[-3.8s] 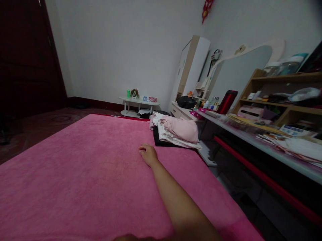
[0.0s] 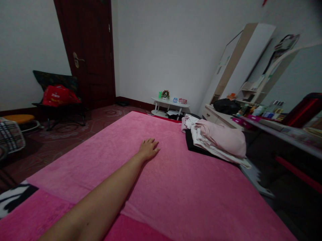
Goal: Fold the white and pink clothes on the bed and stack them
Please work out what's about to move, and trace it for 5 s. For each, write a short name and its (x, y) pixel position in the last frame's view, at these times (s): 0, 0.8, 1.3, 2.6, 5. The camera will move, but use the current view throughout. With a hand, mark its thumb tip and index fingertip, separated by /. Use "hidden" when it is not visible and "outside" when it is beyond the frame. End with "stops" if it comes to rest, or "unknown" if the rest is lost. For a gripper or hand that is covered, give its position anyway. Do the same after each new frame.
pale pink garment: (222, 137) (217, 134) hidden (168, 144) (135, 122)
left hand: (159, 149)/(158, 142) (159, 148)/(158, 142) (159, 147)/(159, 141) (150, 135)/(148, 130) (129, 119)/(121, 116)

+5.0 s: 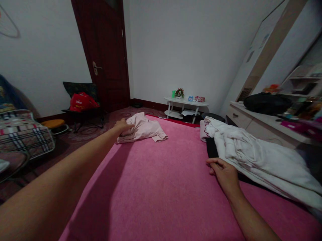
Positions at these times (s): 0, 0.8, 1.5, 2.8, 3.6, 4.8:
small plain white garment: (241, 147) (241, 147) (241, 147) hidden (150, 166) (170, 150)
left hand: (136, 125)/(127, 123) (142, 129)/(139, 132) (141, 132)/(139, 126) (153, 143)/(153, 137) (154, 151)/(151, 149) (147, 119)/(145, 127)

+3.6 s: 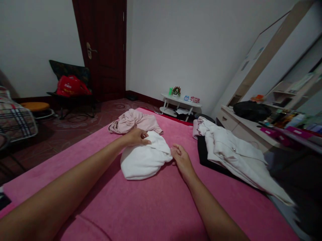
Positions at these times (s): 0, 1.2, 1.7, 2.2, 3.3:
small plain white garment: (146, 157) (168, 142) (149, 139) (168, 152) (124, 120)
left hand: (151, 143)/(148, 141) (151, 112)/(147, 119) unknown

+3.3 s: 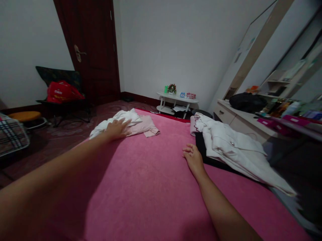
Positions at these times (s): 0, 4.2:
small plain white garment: (117, 123) (95, 139)
white textured shirt: (234, 143) (163, 137)
left hand: (132, 127)/(131, 117) (100, 109)/(105, 107)
right hand: (185, 151)/(186, 145) (244, 133)/(241, 132)

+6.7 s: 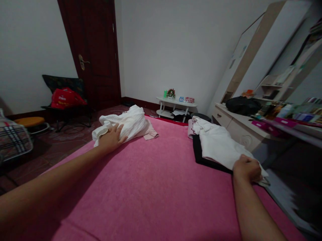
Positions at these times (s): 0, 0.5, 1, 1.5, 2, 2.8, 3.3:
white garment with dark buttons: (222, 147) (210, 152) (199, 165) (201, 166) (204, 199) (179, 173) (176, 170)
left hand: (127, 136)/(123, 125) (130, 132)/(128, 125) (165, 181)/(170, 158) (179, 177)/(183, 164) outside (148, 166)/(150, 160) (138, 169)/(142, 172)
right hand: (236, 154)/(233, 151) (145, 191)/(141, 184) (209, 151)/(206, 142) (206, 144)/(207, 139) (209, 134)/(207, 133) (186, 154)/(188, 159) (188, 163)/(187, 164)

